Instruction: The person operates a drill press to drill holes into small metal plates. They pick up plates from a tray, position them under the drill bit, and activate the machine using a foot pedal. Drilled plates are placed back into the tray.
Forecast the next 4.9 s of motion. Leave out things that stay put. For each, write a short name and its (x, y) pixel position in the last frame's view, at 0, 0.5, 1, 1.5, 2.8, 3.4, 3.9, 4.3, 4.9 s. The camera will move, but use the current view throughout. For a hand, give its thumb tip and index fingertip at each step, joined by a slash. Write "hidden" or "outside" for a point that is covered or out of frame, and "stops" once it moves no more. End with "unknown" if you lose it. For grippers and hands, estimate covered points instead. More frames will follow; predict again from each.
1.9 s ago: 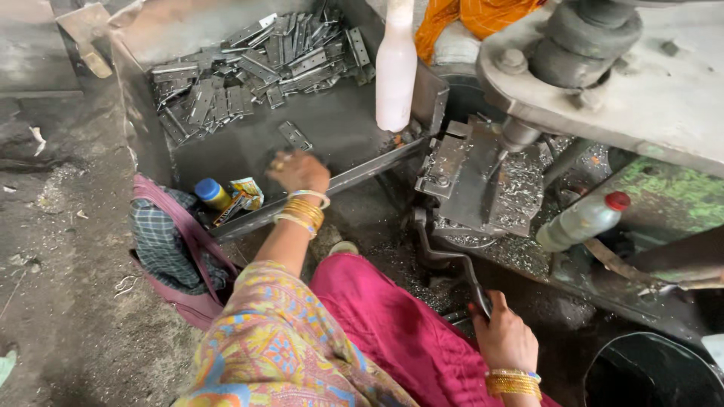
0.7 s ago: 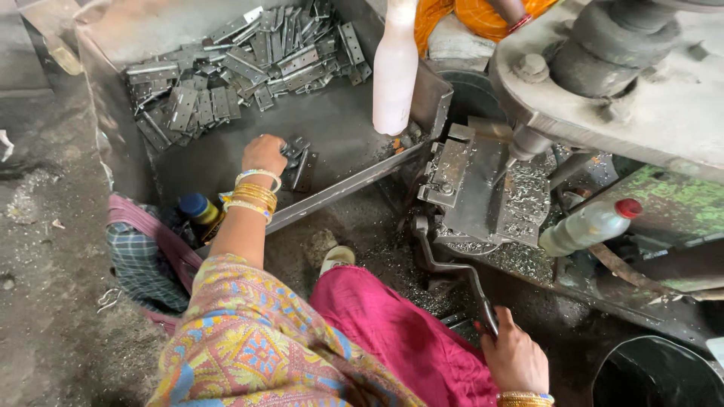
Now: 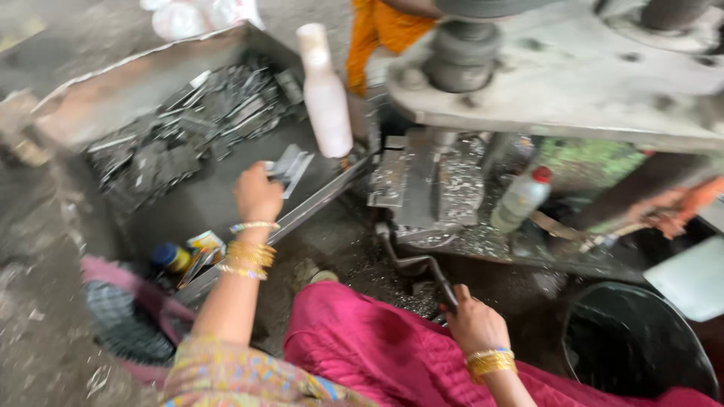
steel hinge plate: (287, 166) (422, 197) (418, 192) (419, 184) (421, 164) (425, 189) (419, 198) (419, 182) (415, 181)
left hand: (274, 181)/(273, 168) (423, 223)/(415, 209) (416, 208)/(415, 204) (412, 208)/(412, 204) (414, 186)/(418, 175) (420, 210)/(417, 192) (418, 226)/(414, 211) (415, 213)/(412, 202) (410, 205)/(410, 199)
right hand: (448, 309)/(462, 296) (447, 303)/(464, 293) (446, 304)/(463, 294) (444, 311)/(456, 305) (445, 317)/(458, 307) (449, 293)/(461, 283) (446, 297)/(463, 281) (445, 308)/(464, 299) (445, 305)/(462, 300)

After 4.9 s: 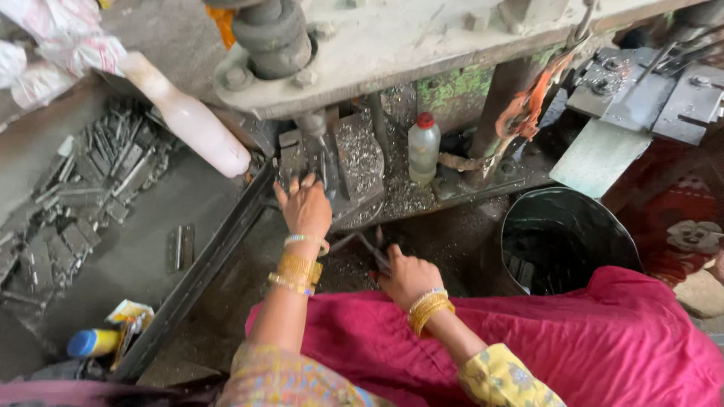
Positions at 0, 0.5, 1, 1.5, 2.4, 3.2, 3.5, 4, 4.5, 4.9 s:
steel hinge plate: (317, 170) (316, 166) (312, 152) (313, 151) (313, 162) hidden hidden hidden hidden hidden
steel hinge plate: (180, 248) (180, 248) (180, 248) (180, 248) (180, 248) (176, 232) (173, 228) (167, 223) (321, 184) (315, 165)
left hand: (320, 195)/(320, 189) (318, 195)/(319, 187) (315, 183)/(316, 178) (315, 171)/(315, 164) (314, 183)/(317, 174) (190, 234)/(165, 238) (188, 235)/(177, 238) (184, 233)/(169, 219) (336, 200)/(326, 188) (323, 182)/(319, 178)
right hand: (385, 276)/(400, 265) (388, 280)/(400, 267) (388, 283)/(398, 268) (396, 269)/(400, 256) (385, 285)/(394, 263) (384, 259)/(389, 250) (385, 260)/(387, 251) (387, 261)/(388, 253) (384, 263)/(389, 255) (397, 284)/(403, 273)

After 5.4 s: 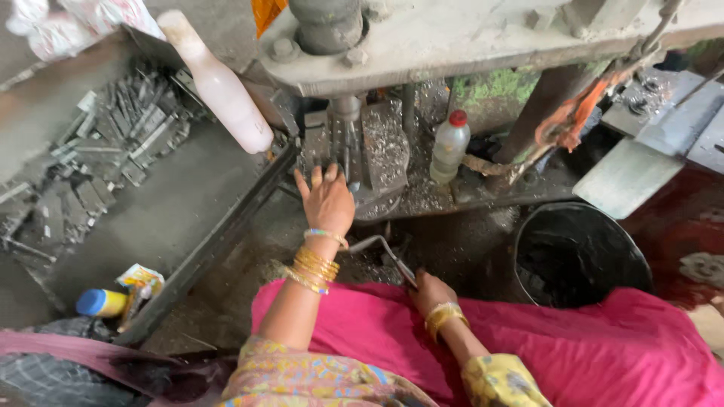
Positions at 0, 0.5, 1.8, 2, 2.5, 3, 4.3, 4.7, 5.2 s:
steel hinge plate: (342, 162) (349, 157) (345, 137) (346, 145) (349, 170) (350, 160) (343, 167) (344, 158) (344, 155)
left hand: (345, 190)/(342, 180) (345, 186)/(345, 177) (342, 168)/(342, 157) (342, 175)/(344, 162) (350, 193)/(342, 180) (352, 170)/(349, 155) (343, 195)/(344, 187) (339, 188)/(342, 181) (342, 184)/(343, 177)
right hand: (408, 289)/(416, 280) (406, 285)/(415, 273) (406, 279)/(417, 273) (399, 279)/(414, 270) (397, 265)/(409, 257) (392, 267)/(403, 256) (405, 286)/(418, 280) (401, 285)/(415, 278) (401, 288)/(417, 272)

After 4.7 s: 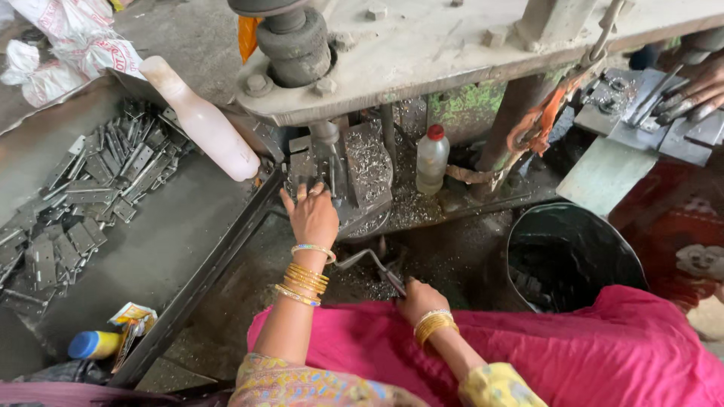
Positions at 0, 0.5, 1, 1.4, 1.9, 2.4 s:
bent metal drill lever: (369, 252) (367, 257) (369, 248) (355, 254) (355, 250) (317, 244)
left hand: (326, 207)/(328, 199) (328, 202)/(329, 196) (317, 198)/(311, 179) (207, 239)/(177, 239) (202, 234)/(172, 238) (196, 238)/(181, 239)
right hand: (395, 299)/(408, 291) (394, 302)/(410, 285) (397, 289)/(405, 274) (387, 285)/(388, 269) (410, 272)/(398, 256) (355, 258)/(357, 242)

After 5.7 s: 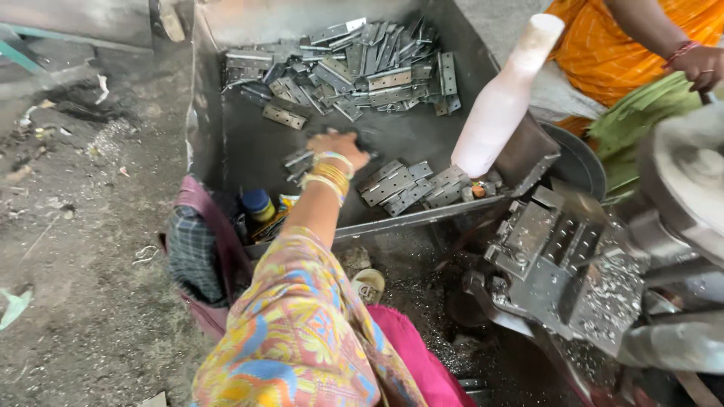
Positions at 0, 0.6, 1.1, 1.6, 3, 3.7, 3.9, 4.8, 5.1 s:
bent metal drill lever: (541, 335) (538, 333) (536, 331) (588, 379) (539, 354) (541, 345) (541, 358) stops
bunch of steel hinge plates: (308, 164) (490, 298) stops
steel hinge plate: hidden hidden (383, 150) (395, 169) (582, 270) (592, 253) (592, 256) (584, 250) (591, 245)
left hand: (364, 156)/(349, 136) (310, 140)/(283, 113) (386, 163)/(364, 158) (388, 172)/(385, 169) (567, 290)/(563, 279) (563, 286)/(560, 278) (566, 284)/(567, 273) (564, 277)/(565, 265) (562, 274)/(562, 265)

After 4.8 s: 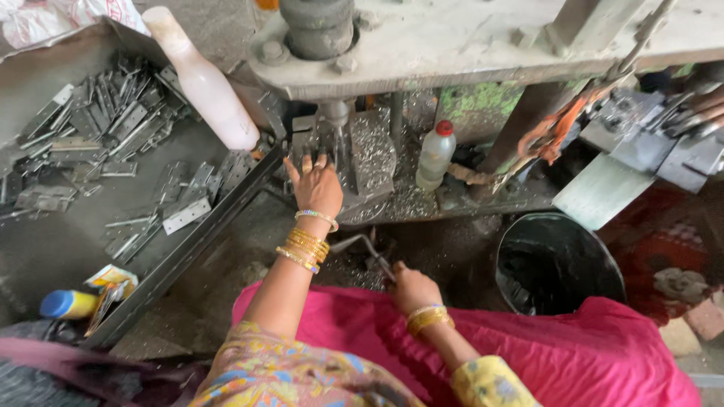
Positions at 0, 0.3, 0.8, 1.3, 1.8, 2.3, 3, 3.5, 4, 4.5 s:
steel hinge plate: (329, 150) (329, 145) (332, 137) (337, 206) (335, 167) (331, 170) (329, 170) (333, 158) (331, 152) (325, 150)
left hand: (331, 176)/(331, 168) (328, 175)/(329, 169) (333, 162)/(334, 157) (345, 230)/(335, 212) (336, 182)/(332, 169) (335, 193)/(330, 184) (331, 195)/(330, 188) (329, 187)/(331, 181) (329, 180)/(331, 174) (322, 180)/(321, 164)

